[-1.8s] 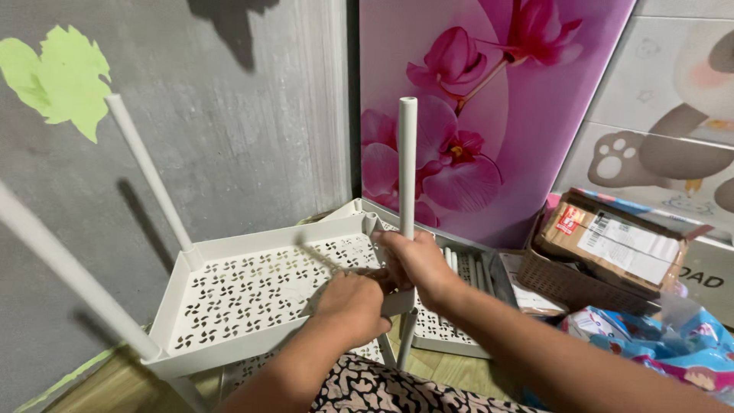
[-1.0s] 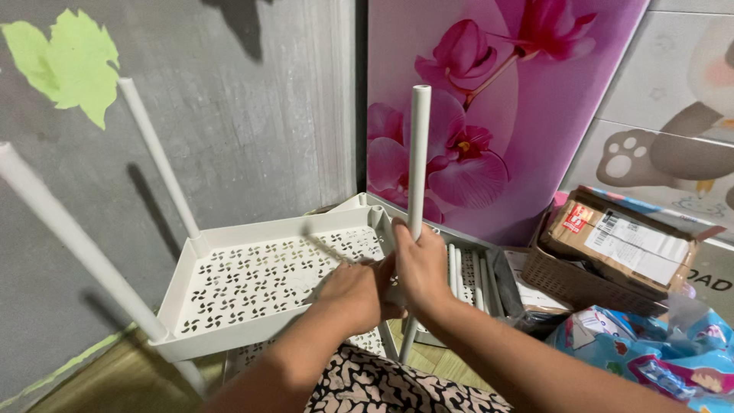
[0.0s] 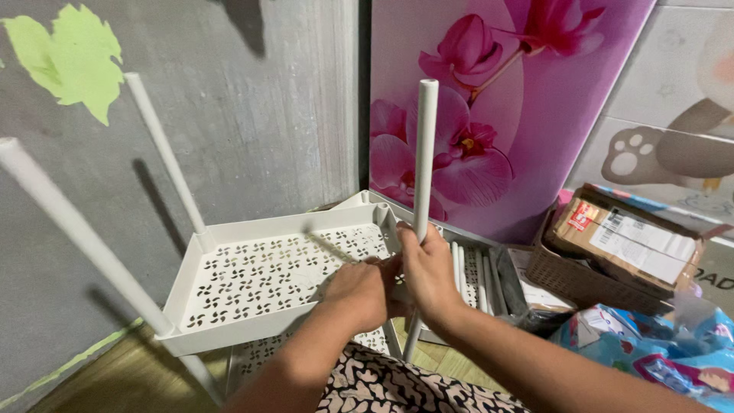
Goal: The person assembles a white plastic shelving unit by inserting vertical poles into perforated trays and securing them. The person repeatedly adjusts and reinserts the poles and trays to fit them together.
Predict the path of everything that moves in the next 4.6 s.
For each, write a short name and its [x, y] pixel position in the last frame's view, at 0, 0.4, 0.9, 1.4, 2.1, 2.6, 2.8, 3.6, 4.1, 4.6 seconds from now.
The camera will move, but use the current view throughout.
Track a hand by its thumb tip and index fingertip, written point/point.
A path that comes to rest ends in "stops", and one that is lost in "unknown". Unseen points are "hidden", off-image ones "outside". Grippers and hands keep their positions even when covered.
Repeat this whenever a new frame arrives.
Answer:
left hand: [410, 316]/[389, 283] [409, 316]/[380, 297] [428, 248]/[424, 218] [442, 187]/[429, 230] [435, 208]/[403, 212] [394, 326]/[386, 264] [388, 319]/[386, 275] [386, 328]/[370, 306] [380, 319]/[392, 291] [379, 312]/[376, 302]
right hand: [404, 232]/[399, 244] [397, 236]/[415, 248] [412, 276]/[418, 267] [407, 282]/[399, 279] [406, 252]/[406, 233] [400, 224]/[389, 234] [395, 221]/[407, 245] [392, 248]/[410, 256] [404, 230]/[396, 237] [393, 228]/[425, 240]

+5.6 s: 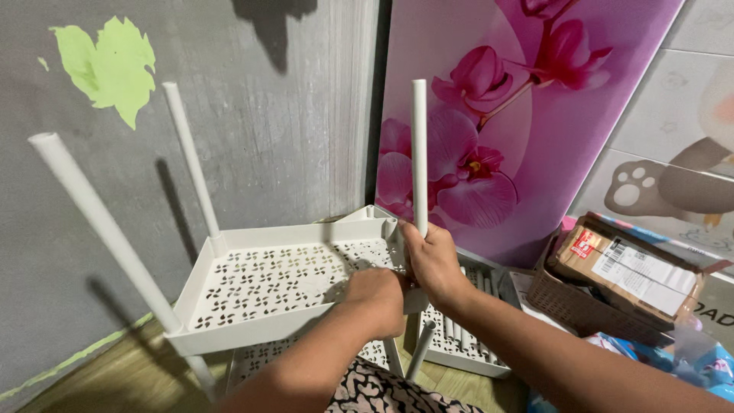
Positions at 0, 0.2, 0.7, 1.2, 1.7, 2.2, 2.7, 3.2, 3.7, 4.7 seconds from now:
white plastic shelving unit with perforated trays: [295, 283] [294, 284] [297, 282] [296, 281] [298, 278] [303, 280] [301, 281] [276, 277] [242, 249] [251, 237]
white plastic pole: [420, 181] [420, 179] [410, 179] [427, 182] [484, 211] hidden hidden hidden hidden hidden
left hand: [391, 318]/[391, 301] [388, 317]/[386, 306] [388, 315]/[389, 308] [388, 318]/[389, 308] [388, 317]/[394, 304] [400, 323]/[403, 298] [387, 324]/[379, 308] [363, 283]/[364, 282] [336, 228]/[332, 222] [361, 250]/[367, 236]
right hand: [404, 223]/[408, 246] [401, 223]/[417, 250] [395, 223]/[413, 245] [407, 229]/[419, 245] [464, 237]/[464, 240] [503, 321]/[496, 309] [471, 309]/[472, 308] [428, 298]/[426, 300] [430, 288]/[423, 276] [388, 221]/[383, 192]

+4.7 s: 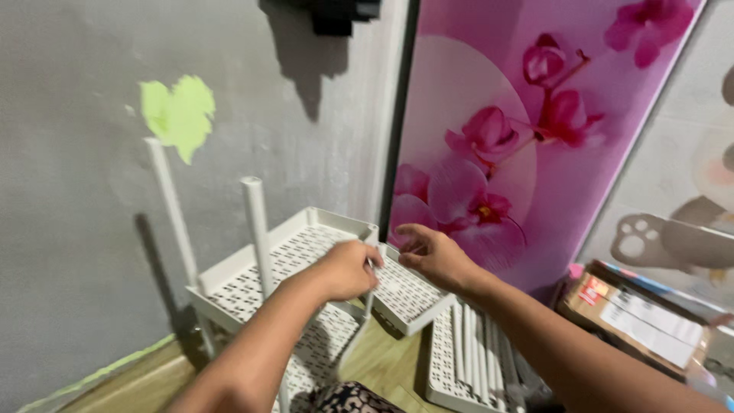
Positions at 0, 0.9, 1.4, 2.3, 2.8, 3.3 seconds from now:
white plastic shelving unit with perforated trays: [281, 266] [300, 262] [351, 272] [343, 278] [352, 279] [352, 282]
white plastic pole: [260, 239] [337, 220] [437, 235] [432, 233] [442, 236] [435, 234]
left hand: [375, 283]/[380, 271] [349, 260]/[341, 263] [442, 266]/[426, 275] [391, 362]/[376, 318] [378, 350]/[381, 329] [380, 355]/[379, 335]
right hand: [399, 259]/[396, 233] [424, 253]/[435, 232] [423, 282]/[418, 275] [410, 273]/[416, 293] [416, 283]/[418, 299] [409, 278]/[421, 291]

